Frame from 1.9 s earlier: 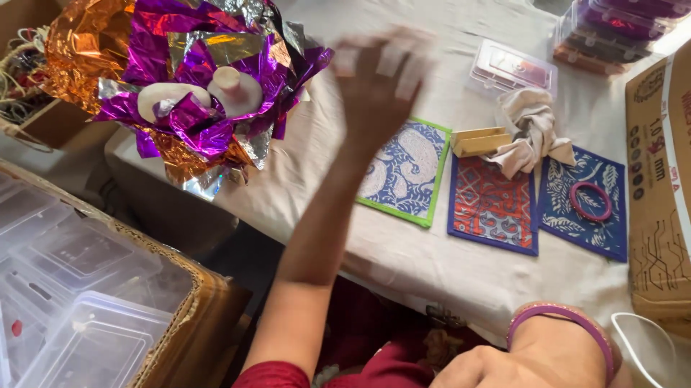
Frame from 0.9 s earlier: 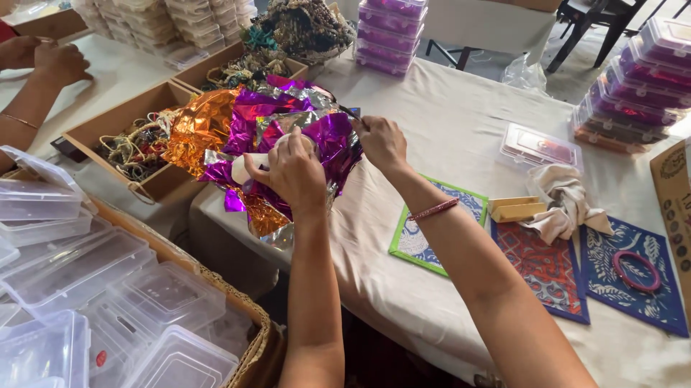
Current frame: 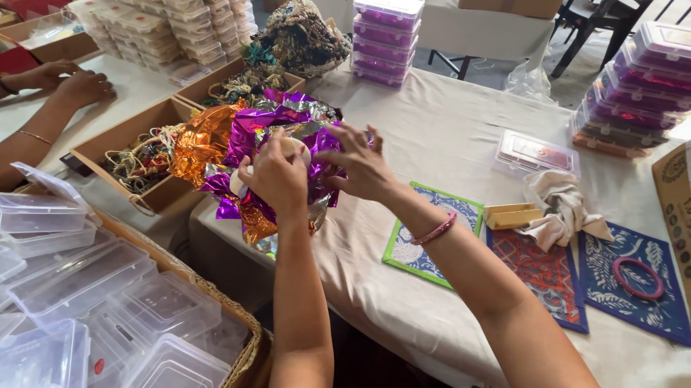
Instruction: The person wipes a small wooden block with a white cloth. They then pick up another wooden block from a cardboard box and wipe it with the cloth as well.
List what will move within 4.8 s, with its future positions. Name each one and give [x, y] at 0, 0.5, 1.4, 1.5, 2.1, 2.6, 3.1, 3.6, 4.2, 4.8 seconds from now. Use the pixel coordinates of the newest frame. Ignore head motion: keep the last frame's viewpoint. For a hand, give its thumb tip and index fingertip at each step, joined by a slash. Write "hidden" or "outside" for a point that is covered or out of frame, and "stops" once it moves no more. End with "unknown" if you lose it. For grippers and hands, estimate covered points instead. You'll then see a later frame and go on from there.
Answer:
purple and silver foil sheet: [324, 153] [364, 138] [475, 161] [492, 175] [484, 184] [487, 223] [484, 209] [484, 205] stops
pair of small wooden blocks: [512, 216] [512, 216] [520, 202] [533, 201] [569, 191] [506, 204] [485, 225] [485, 226] hidden hidden
round white stone weight with knob: [294, 151] [290, 166] [308, 180] stops
left hand: [299, 148]/[280, 129] [300, 167]/[292, 148] [494, 197]/[512, 183] [500, 220]/[517, 197] [498, 233]/[497, 216] [470, 219]/[470, 196] [469, 246]/[470, 205] [465, 242]/[468, 213] [487, 258]/[479, 222] [472, 214]/[470, 208]
right hand: [328, 173]/[323, 151] [413, 141]/[409, 141] [516, 221]/[527, 199] [523, 211]/[539, 196] [545, 199]/[588, 186] [499, 211]/[524, 192] [484, 240]/[495, 200] [483, 256]/[490, 214] [492, 240]/[496, 234] [503, 231]/[510, 229]

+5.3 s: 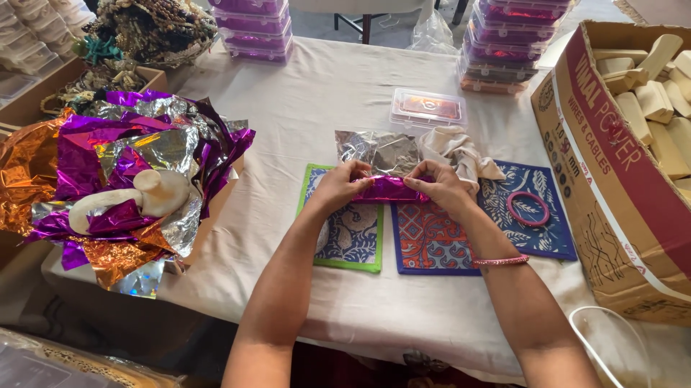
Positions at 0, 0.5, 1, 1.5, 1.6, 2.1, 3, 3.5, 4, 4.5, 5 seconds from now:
purple and silver foil sheet: [383, 170] [386, 175] [369, 173] [370, 162] [373, 160] [374, 164] [382, 175] [383, 174] [390, 190] [390, 180] [391, 180]
white cloth: [461, 156] [495, 163] [513, 156] stops
left hand: [372, 181]/[369, 175] [373, 184]/[370, 182] [367, 180]/[363, 166] [385, 194]/[378, 180] [384, 199]/[378, 180] [380, 202]/[375, 180] [384, 185]/[377, 181] [387, 186]/[377, 180] [388, 179]/[377, 176] [389, 198]/[378, 186] [390, 195]/[378, 184]
right hand: [406, 181]/[411, 179] [436, 165]/[444, 154] [380, 199]/[380, 178] [384, 196]/[379, 154] [382, 197]/[380, 154] [384, 192]/[392, 163] [387, 204]/[388, 186] [388, 192]/[392, 178] [391, 205]/[391, 183] [405, 172]/[416, 161] [395, 195]/[395, 176]

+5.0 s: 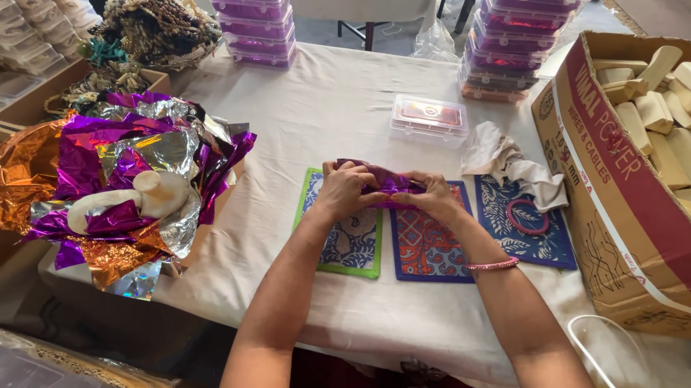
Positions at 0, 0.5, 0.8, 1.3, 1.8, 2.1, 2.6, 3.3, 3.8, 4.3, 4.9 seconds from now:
purple and silver foil sheet: [389, 185] [391, 189] [390, 188] [387, 190] [386, 189] [384, 189] [382, 189] [384, 183] [424, 139] [423, 105] [422, 124]
left hand: [387, 200]/[376, 189] [387, 205]/[377, 188] [387, 199]/[377, 189] [389, 204]/[382, 168] [380, 196]/[375, 190] [384, 194]/[374, 186] [385, 200]/[374, 185] [386, 191]/[381, 176] [389, 187]/[375, 142] [391, 194]/[381, 149] [390, 195]/[381, 154]
right hand: [392, 200]/[392, 181] [394, 198]/[394, 183] [393, 196]/[393, 178] [394, 193]/[393, 184] [392, 194]/[392, 184] [393, 197]/[392, 181] [390, 195]/[388, 176] [388, 192]/[391, 173] [436, 138]/[440, 132] [441, 109]/[442, 98] [438, 125]/[440, 114]

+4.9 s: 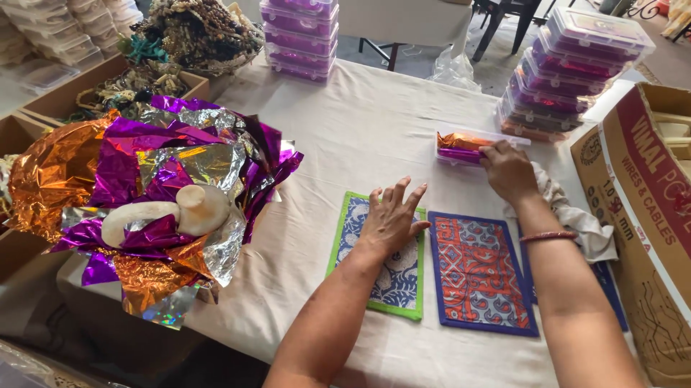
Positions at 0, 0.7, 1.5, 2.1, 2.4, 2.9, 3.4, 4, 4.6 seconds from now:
clear plastic box with labelled lid: [477, 149] [476, 144] [477, 146] [473, 143] [471, 144] [533, 139] [549, 143] stops
left hand: [429, 226]/[423, 184] [428, 224]/[420, 187] [427, 221]/[417, 188] [430, 220]/[417, 188] [430, 219]/[417, 190] [429, 215]/[414, 191] [423, 217]/[408, 202] [422, 214]/[406, 205] [427, 216]/[416, 200]
right hand: [480, 158]/[482, 147] [477, 144]/[483, 142] [441, 151]/[492, 135] [458, 163]/[475, 145] [477, 156]/[466, 147] [539, 150]/[532, 144] [606, 91]/[637, 74] outside outside

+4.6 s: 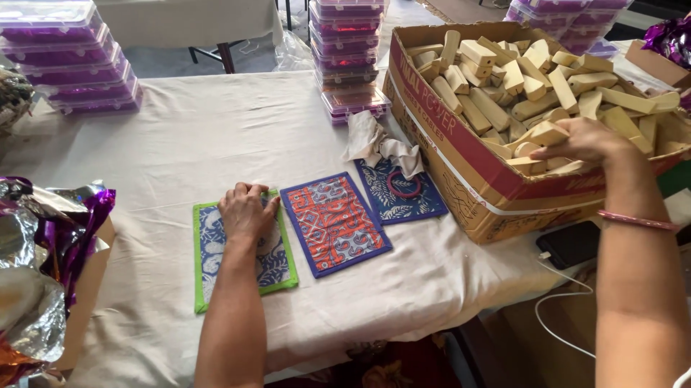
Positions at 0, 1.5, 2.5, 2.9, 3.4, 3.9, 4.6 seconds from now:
white cloth: [381, 143] [381, 143] [381, 143] [381, 143] [368, 142] [262, 196] [272, 203]
small wooden block: hidden [600, 111] [542, 76] [299, 163] [284, 203] hidden hidden
small wooden block: hidden hidden [527, 70] [409, 140] [300, 204] hidden hidden
left hand: [279, 199]/[266, 189] [290, 203]/[278, 190] [297, 201]/[286, 186] [289, 173]/[281, 157] [295, 183]/[278, 169] [268, 175]/[275, 164] [275, 180]/[287, 174]
right hand: [532, 154]/[548, 150] [588, 121]/[616, 111] [526, 108]/[554, 79] [298, 176]/[310, 154] [346, 161]/[364, 152] [260, 221]/[253, 192] [272, 213]/[261, 188]

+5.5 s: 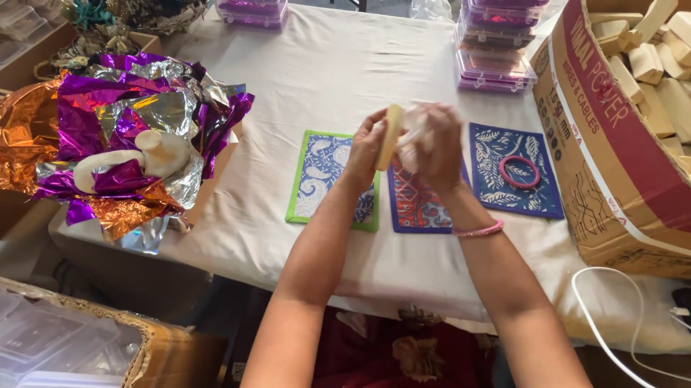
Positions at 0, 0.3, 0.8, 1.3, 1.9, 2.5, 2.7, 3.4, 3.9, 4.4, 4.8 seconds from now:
white cloth: [419, 135] [422, 126] [395, 132] [382, 142] [391, 144] [397, 116] [431, 127] [432, 131] [413, 120] [383, 125] [432, 126]
small wooden block: [388, 138] [394, 152] [376, 133] [358, 115] [387, 119] [397, 102] [400, 112] [412, 147] [404, 131] [397, 116] [406, 144]
left hand: [384, 122]/[391, 112] [405, 133]/[414, 131] [383, 125]/[398, 118] [355, 117]/[360, 106] [383, 118]/[384, 106] [389, 121]/[390, 97] [420, 135]/[429, 124] [417, 141]/[419, 127] [393, 121]/[406, 112] [373, 123]/[393, 118] [402, 133]/[406, 120]
right hand: [409, 139]/[420, 119] [401, 138]/[409, 117] [371, 163]/[371, 131] [377, 158]/[374, 141] [390, 141]/[401, 117] [398, 139]/[402, 109] [427, 122]/[432, 100] [433, 113]/[433, 98] [389, 147]/[389, 117] [372, 161]/[370, 133] [431, 115]/[435, 100]

